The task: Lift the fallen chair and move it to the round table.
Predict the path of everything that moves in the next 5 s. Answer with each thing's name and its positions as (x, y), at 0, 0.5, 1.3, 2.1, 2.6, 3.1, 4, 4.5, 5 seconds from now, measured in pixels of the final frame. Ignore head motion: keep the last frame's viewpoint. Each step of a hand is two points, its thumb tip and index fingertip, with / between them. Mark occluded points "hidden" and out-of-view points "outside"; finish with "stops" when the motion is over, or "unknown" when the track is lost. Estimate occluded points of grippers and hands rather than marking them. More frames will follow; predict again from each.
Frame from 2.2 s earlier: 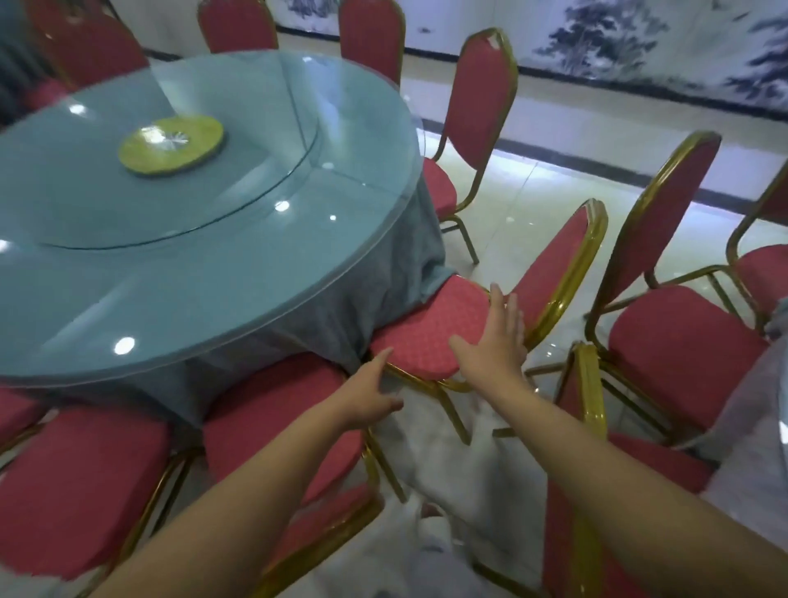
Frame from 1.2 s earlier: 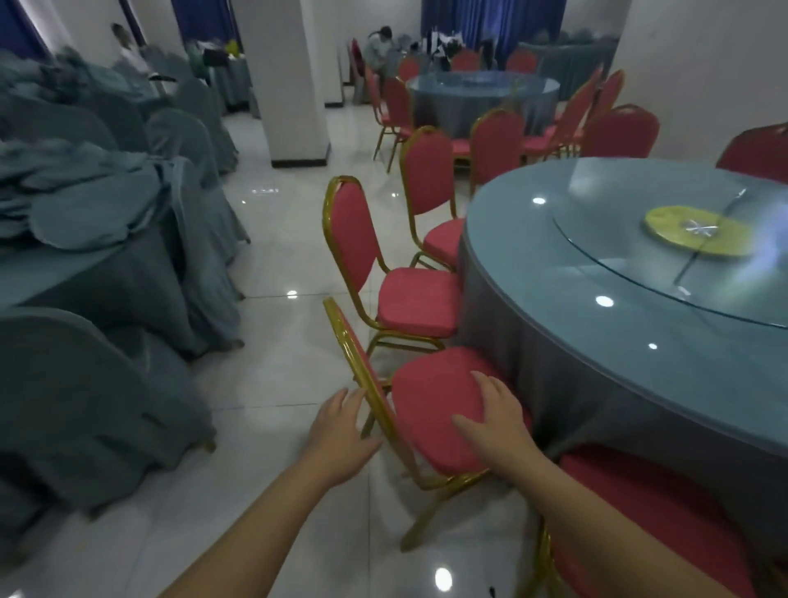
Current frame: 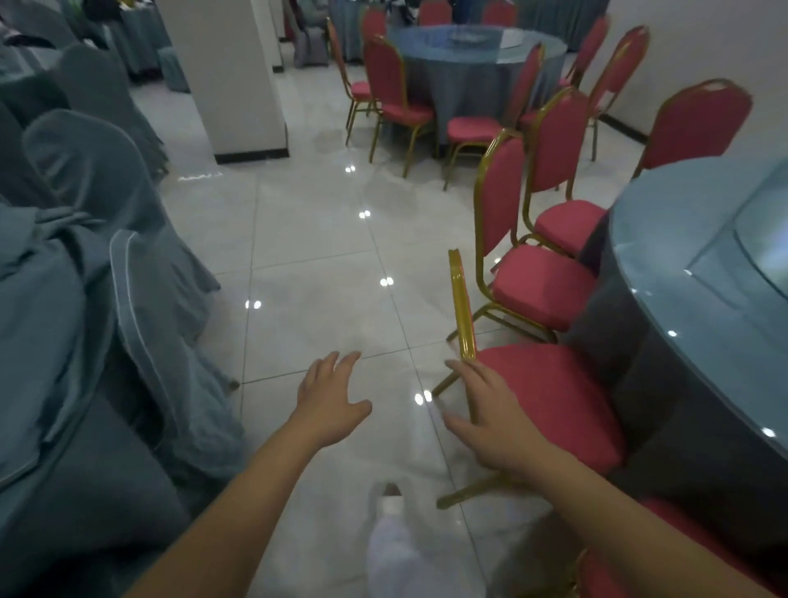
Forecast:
red chair with gold frame: (495, 116) (495, 116) (495, 116) (495, 116) (495, 116) (495, 116) (496, 116) (488, 119) (480, 121)
left hand: (369, 399)/(353, 350) (301, 241)/(291, 216) (363, 136)/(364, 127) (425, 88)/(426, 85) (492, 55)/(495, 51) (533, 48)/(526, 46) (548, 55)/(536, 55) (534, 65)/(531, 58) (507, 66)/(509, 64)
right hand: (443, 409)/(448, 358) (347, 229)/(353, 208) (385, 138)/(400, 136) (447, 92)/(458, 93) (508, 67)/(518, 66) (541, 64)/(551, 61) (550, 49)/(543, 35) (537, 53)/(535, 55) (527, 65)/(528, 65)

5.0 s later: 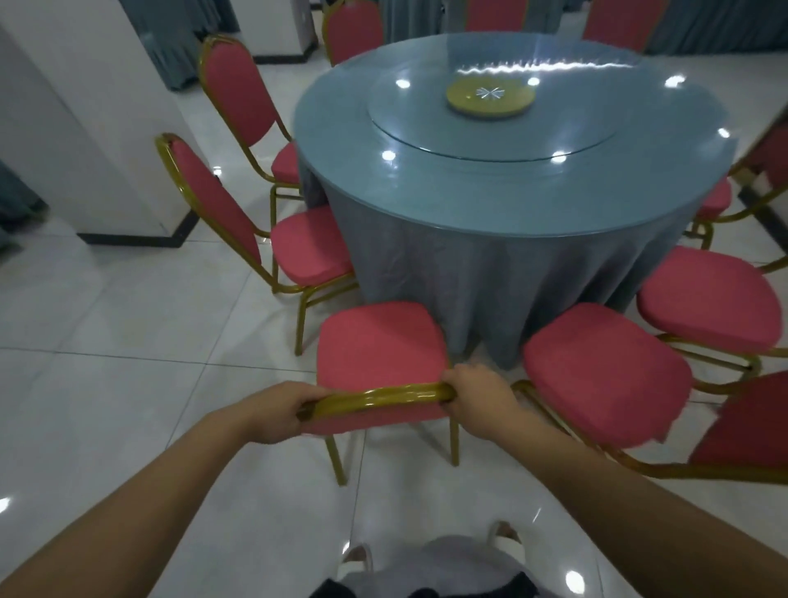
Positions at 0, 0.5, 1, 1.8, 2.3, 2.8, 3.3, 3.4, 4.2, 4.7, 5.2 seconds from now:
red chair with gold frame: (383, 370) (374, 397) (395, 347) (402, 327) (420, 334) stops
red chair with gold frame: (640, 392) (640, 392) (640, 392) (640, 392) (640, 392) (640, 392) (684, 387) (680, 386) (623, 378) (631, 379) (622, 364)
left hand: (324, 426)/(349, 403) (242, 419)/(260, 404) (279, 337)/(289, 340) (355, 346)/(365, 290) (584, 472)/(595, 406) outside outside outside (758, 449)/(755, 422) (746, 440)/(760, 431) (721, 398)/(716, 401)
right hand: (442, 398)/(445, 397) (334, 472)/(325, 457) (365, 383)/(360, 381) (413, 392)/(424, 351) (676, 499)/(699, 438) outside outside outside outside outside outside

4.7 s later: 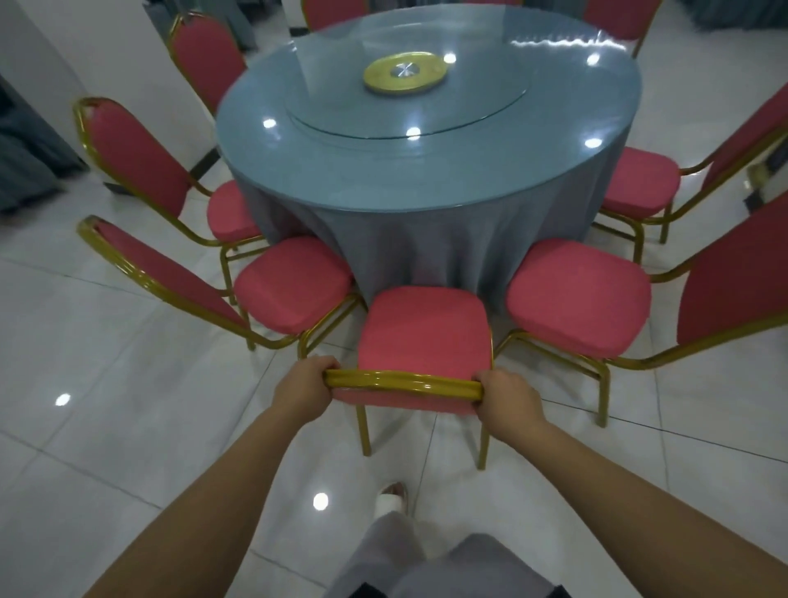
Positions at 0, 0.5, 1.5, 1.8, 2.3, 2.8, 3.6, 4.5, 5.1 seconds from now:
red chair with gold frame: (421, 355) (423, 344) (415, 342) (435, 343) stops
red chair with gold frame: (622, 298) (622, 298) (622, 298) (622, 298) (622, 298) (632, 289) (641, 296) (597, 269) (599, 272)
left hand: (323, 388)/(341, 383) (338, 355)/(343, 358) (483, 365)/(485, 313) (695, 398)/(694, 341) outside outside outside (770, 250)/(785, 224) outside/(785, 219)
right hand: (485, 400)/(476, 399) (476, 366)/(476, 366) (543, 388)/(557, 336) outside outside outside outside outside outside

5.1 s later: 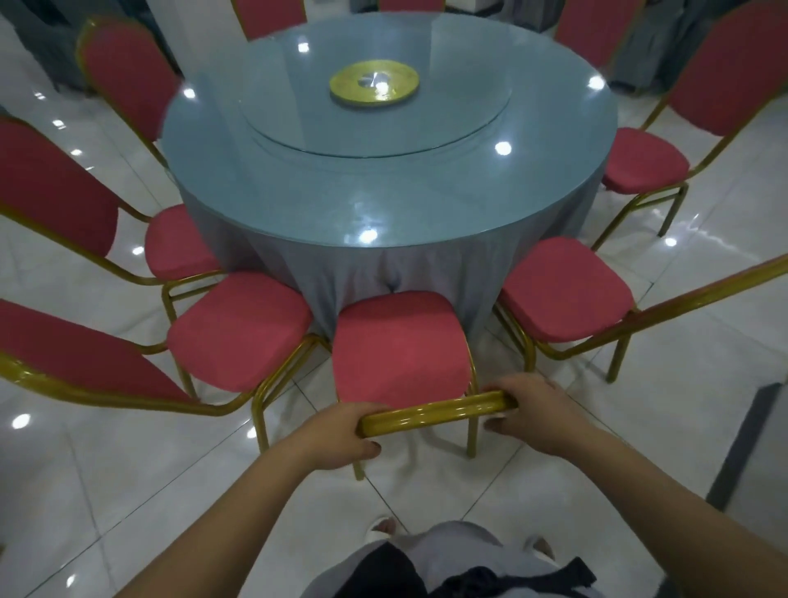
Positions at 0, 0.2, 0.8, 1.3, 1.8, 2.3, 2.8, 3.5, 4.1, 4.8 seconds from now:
red chair with gold frame: (406, 367) (413, 364) (438, 360) stops
red chair with gold frame: (591, 296) (591, 296) (591, 296) (609, 292) (592, 300) (589, 317) (577, 304) (566, 292) stops
left hand: (379, 447)/(401, 412) (491, 429)/(480, 373) (723, 362)/(693, 302) outside/(784, 264) (730, 312)/(732, 284) (765, 335)/(756, 300) outside/(777, 259) outside/(783, 187) outside outside
right hand: (481, 421)/(482, 403) (542, 418)/(537, 362) outside outside outside outside outside/(773, 245) outside outside outside

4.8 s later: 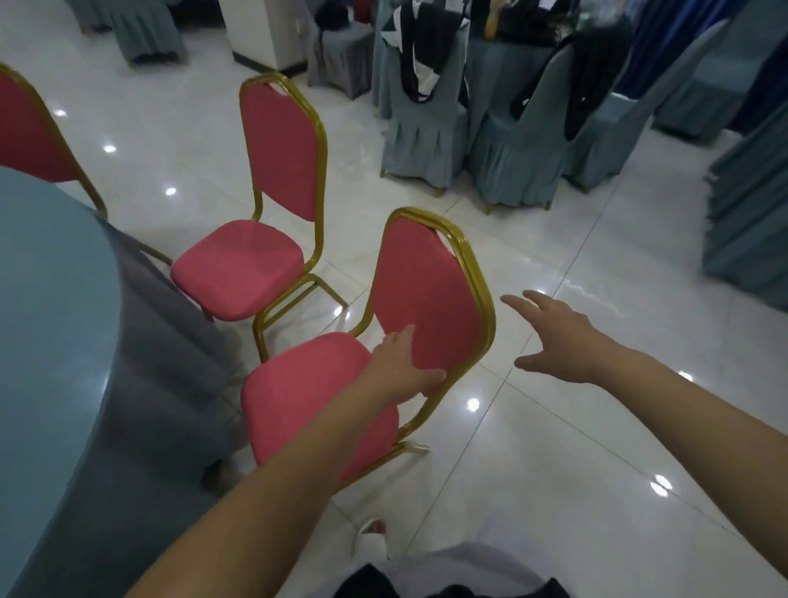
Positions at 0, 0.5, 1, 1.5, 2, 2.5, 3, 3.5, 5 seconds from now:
red chair with gold frame: (363, 364) (362, 366) (356, 392) (310, 520) (236, 561) (233, 553) (241, 570) stops
red chair with gold frame: (261, 224) (261, 224) (261, 224) (261, 224) (261, 224) (261, 224) (261, 224) (261, 224) (274, 241)
left hand: (446, 373)/(415, 321) (502, 300)/(447, 271) (496, 373)/(455, 321) outside outside outside (452, 343)/(404, 324) (396, 219)/(359, 203) (333, 162)/(324, 159)
right hand: (511, 363)/(504, 293) (472, 251)/(437, 216) (445, 279)/(425, 273) (444, 479)/(437, 506) (348, 516)/(331, 537) (390, 523)/(313, 509) (468, 293)/(434, 270) (421, 183)/(404, 163) (312, 129)/(306, 126)

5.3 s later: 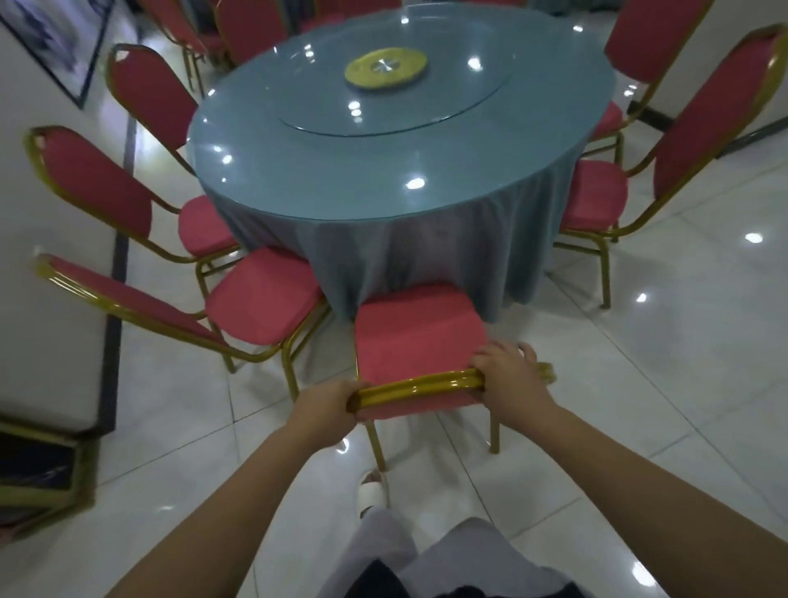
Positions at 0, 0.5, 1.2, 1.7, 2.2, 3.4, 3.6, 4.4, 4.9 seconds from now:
red chair with gold frame: (425, 358) (407, 324) (413, 319) (430, 325) (445, 323) (433, 321) stops
red chair with gold frame: (646, 170) (646, 170) (646, 170) (646, 170) (646, 170) (646, 170) (646, 170) (646, 170) (647, 142)
left hand: (360, 407)/(373, 399) (325, 345)/(335, 343) (341, 329)/(360, 328) (380, 338)/(397, 335) (406, 339)/(411, 340) (616, 328)/(612, 296) (675, 294)/(668, 265) (786, 112)/(747, 101) (766, 88)/(755, 86)
right hand: (474, 386)/(470, 382) (438, 328)/(435, 326) (451, 303)/(447, 307) (487, 309)/(484, 310) (518, 313)/(513, 315) (706, 359)/(718, 323) (750, 313)/(765, 281) outside outside

